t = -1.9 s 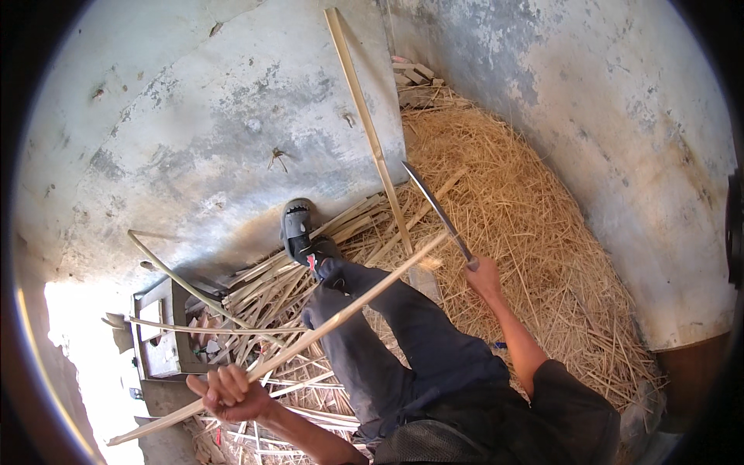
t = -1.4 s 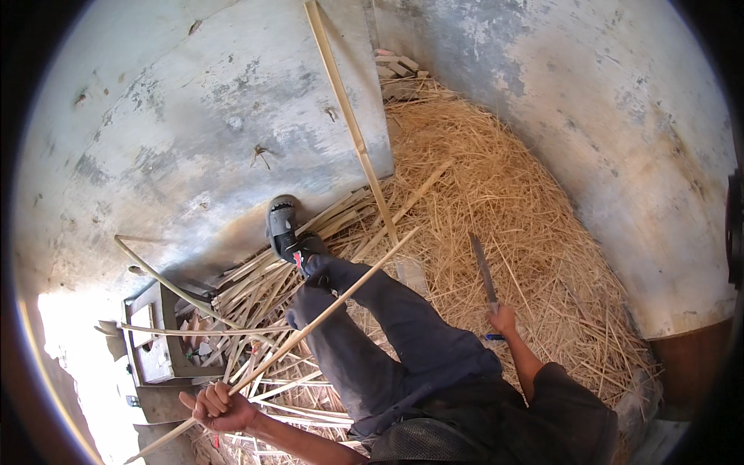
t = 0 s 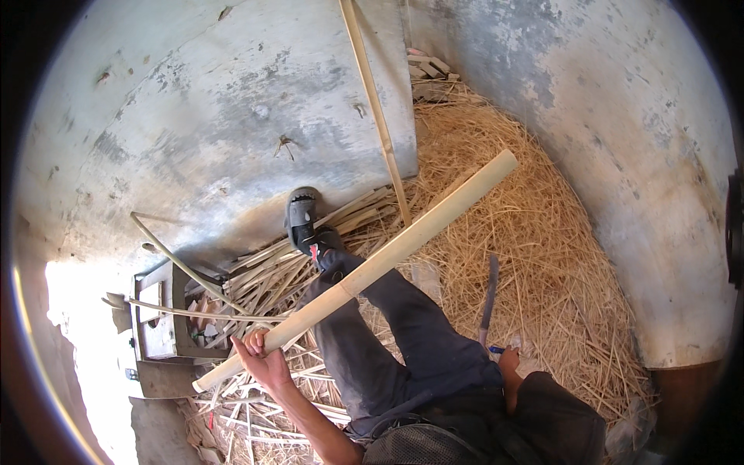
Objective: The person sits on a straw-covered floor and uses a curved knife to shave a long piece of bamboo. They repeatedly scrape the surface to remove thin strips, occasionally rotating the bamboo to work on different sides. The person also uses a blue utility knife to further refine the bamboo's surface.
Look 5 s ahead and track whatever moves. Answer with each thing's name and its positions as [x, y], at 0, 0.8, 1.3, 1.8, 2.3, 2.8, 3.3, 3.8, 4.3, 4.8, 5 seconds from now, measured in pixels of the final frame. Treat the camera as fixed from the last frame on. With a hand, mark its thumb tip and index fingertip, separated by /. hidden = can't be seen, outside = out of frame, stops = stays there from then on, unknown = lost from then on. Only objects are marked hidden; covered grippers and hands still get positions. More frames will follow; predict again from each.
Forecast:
long split bamboo slat: [349, 287] [336, 279] [335, 275] [380, 274] [386, 269] [375, 278] [392, 281] [392, 289] stops
blue utility knife: [496, 350] [496, 348] [523, 290] [483, 208] [487, 193] [468, 199] [411, 299] [389, 302] [379, 300] [384, 284] [385, 284]
left hand: [230, 337]/[248, 352] [241, 338]/[251, 346] [247, 336]/[256, 345] [270, 340]/[280, 348] [349, 372]/[335, 350] [378, 307]/[366, 300] [402, 317]/[388, 304] [403, 318]/[392, 303] [391, 304]/[392, 316] [394, 304]/[386, 315] [394, 306]/[386, 318]
right hand: [504, 353]/[507, 349] [503, 356]/[504, 350] [529, 296]/[533, 300] [471, 222]/[449, 202] [458, 192]/[463, 206] [476, 206]/[455, 207] [435, 307]/[429, 284] [415, 310]/[413, 281] [410, 309]/[414, 281] [412, 296]/[420, 267] [415, 288]/[425, 261]

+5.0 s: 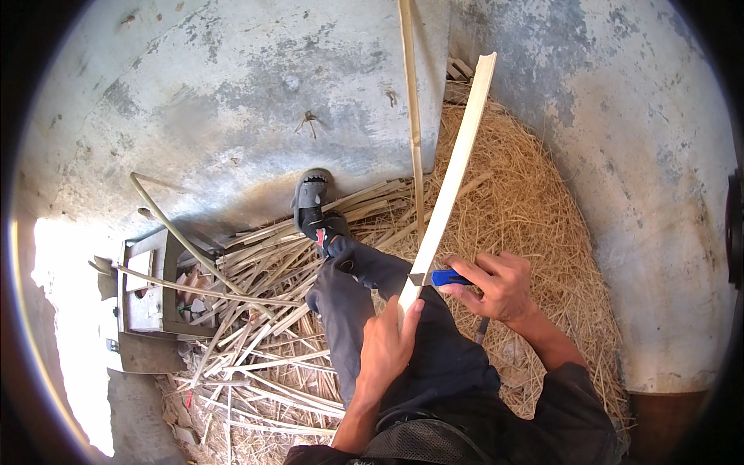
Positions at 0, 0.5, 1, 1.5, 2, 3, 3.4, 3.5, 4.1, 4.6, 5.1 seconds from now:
long split bamboo slat: [413, 285] [404, 312] [401, 352] [394, 295] [415, 283] [413, 289] [410, 321] [406, 325] [394, 343] [391, 310] [424, 291]
blue utility knife: [446, 278] [472, 224] [559, 139] [516, 214] [452, 290] [447, 282] [492, 212] [487, 214] [511, 151] [532, 195] [447, 299]
left hand: [419, 301]/[405, 313] [409, 329]/[398, 337] [401, 365]/[390, 373] [403, 311]/[386, 322] [426, 304]/[400, 314] [415, 306]/[404, 310] [413, 339]/[397, 351] [410, 341]/[395, 353] [397, 362]/[384, 370] [399, 324]/[386, 335] [432, 315]/[408, 322]
right hand: [446, 284]/[457, 259] [469, 230]/[481, 212] [550, 135]/[554, 141] [514, 215]/[511, 212] [441, 303]/[451, 282] [440, 292]/[451, 273] [479, 222]/[488, 212] [477, 220]/[485, 209] [509, 144]/[514, 144] [524, 195]/[523, 192] [438, 310]/[447, 289]

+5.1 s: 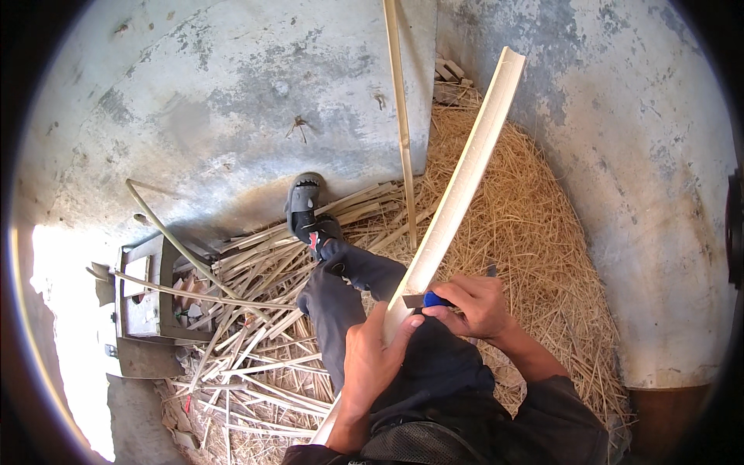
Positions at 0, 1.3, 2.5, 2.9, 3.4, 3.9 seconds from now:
long split bamboo slat: [410, 292] [383, 359] [404, 291] [401, 294] [397, 328] [392, 357]
blue utility knife: [434, 300] [542, 148] [428, 298] [428, 297] [473, 236] [534, 166]
left hand: [419, 316]/[396, 323] [384, 372]/[371, 377] [408, 316]/[396, 317] [405, 319]/[396, 317] [403, 341]/[394, 343] [397, 370]/[388, 371]
right hand: [425, 311]/[433, 289] [530, 144]/[532, 150] [420, 309]/[429, 289] [421, 308]/[433, 289] [464, 241]/[470, 231] [527, 157]/[526, 162]

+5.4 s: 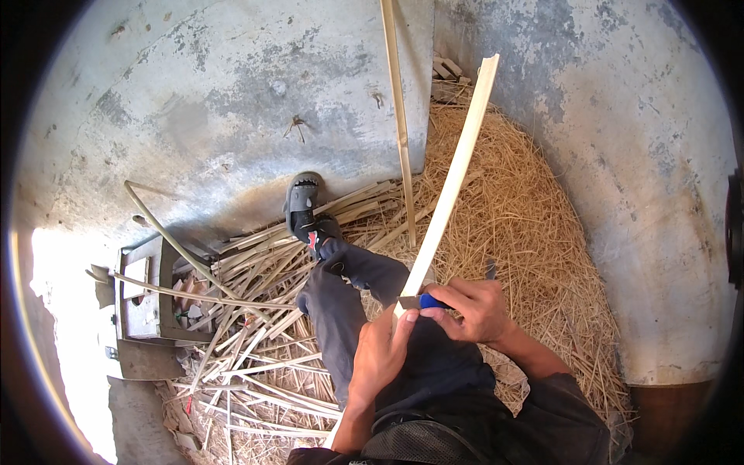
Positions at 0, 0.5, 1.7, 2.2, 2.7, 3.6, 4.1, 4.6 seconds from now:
long split bamboo slat: [408, 298] [409, 301] [389, 353] [389, 302] [409, 295] [407, 332] [382, 338] [405, 298]
blue utility knife: [429, 301] [434, 298] [550, 145] [492, 249] [435, 299] [503, 210] [539, 185] [430, 302]
left hand: [411, 311]/[409, 315] [411, 314]/[406, 324] [387, 368]/[381, 376] [399, 311]/[386, 321] [422, 310]/[404, 310] [412, 341]/[402, 347] [385, 350]/[379, 357] [413, 309]/[406, 318]
right hand: [423, 312]/[430, 290] [430, 308]/[437, 289] [540, 137]/[543, 139] [478, 256]/[482, 238] [426, 310]/[433, 288] [492, 214]/[496, 202] [535, 177]/[544, 182] [424, 314]/[431, 294]

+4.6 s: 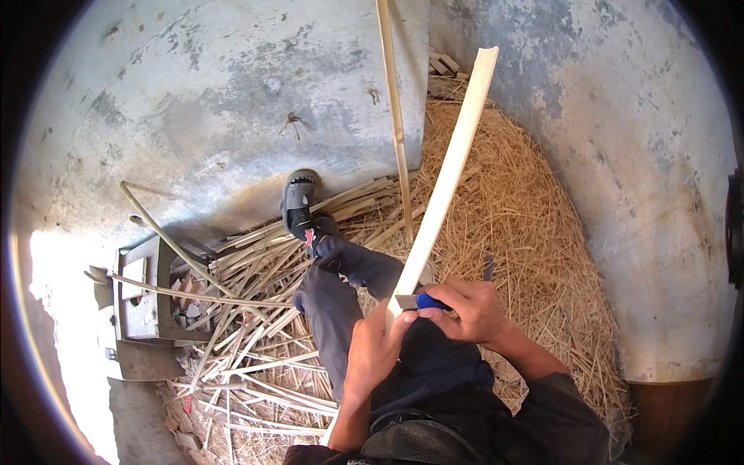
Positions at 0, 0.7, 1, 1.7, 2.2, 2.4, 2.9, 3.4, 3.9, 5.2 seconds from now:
long split bamboo slat: [401, 296] [402, 292] [397, 312] [367, 327] [384, 298] [401, 295] [405, 299] [402, 306] [393, 337] [405, 312]
blue utility knife: [427, 301] [430, 292] [459, 250] [518, 228] [485, 261] [445, 301] [431, 306] [454, 264] [495, 188] [475, 251]
left hand: [409, 308]/[403, 316] [408, 310]/[389, 317] [403, 325]/[385, 332] [373, 341]/[359, 355] [397, 308]/[382, 314] [414, 309]/[394, 312] [423, 313]/[404, 313] [410, 319]/[397, 317] [400, 344]/[392, 344] [397, 321]/[397, 346]
right hand: [421, 313]/[427, 292] [423, 302]/[433, 283] [447, 261]/[458, 244] [513, 232]/[524, 231] [474, 267]/[474, 250] [434, 311]/[441, 289] [423, 315]/[432, 294] [442, 275]/[454, 260] [484, 190]/[488, 184] [443, 252]/[439, 231]

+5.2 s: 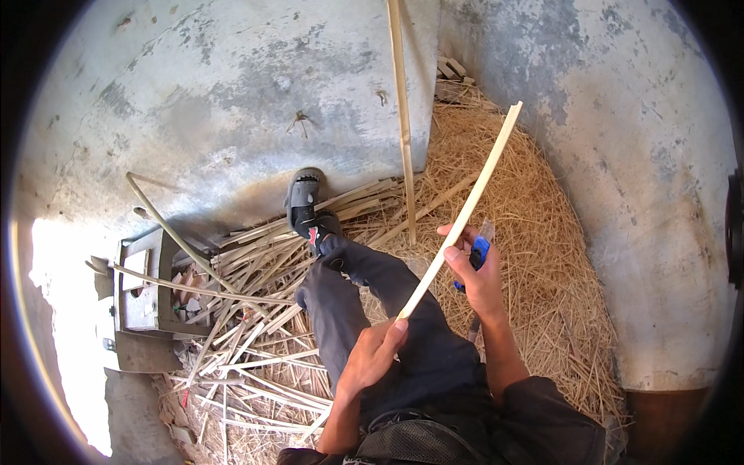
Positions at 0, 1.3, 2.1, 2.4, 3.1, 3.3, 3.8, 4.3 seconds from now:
long split bamboo slat: [407, 310] [409, 299] [399, 324] [394, 305] [404, 302] [402, 305] [401, 328] [386, 351]
blue utility knife: [478, 252] [430, 306] [528, 230] [439, 306] [431, 303] [438, 293] [488, 232] [530, 166]
left hand: [399, 320]/[397, 345] [412, 309]/[401, 312] [401, 338]/[390, 344] [399, 318]/[387, 323] [409, 313]/[390, 319] [406, 318]/[389, 326] [404, 341]/[388, 347] [386, 364]/[371, 372]
right hand: [446, 252]/[443, 231] [426, 316]/[429, 292] [515, 223]/[519, 217] [431, 315]/[435, 295] [423, 312]/[429, 293] [430, 303]/[435, 283] [476, 235]/[484, 222] [521, 160]/[524, 164]

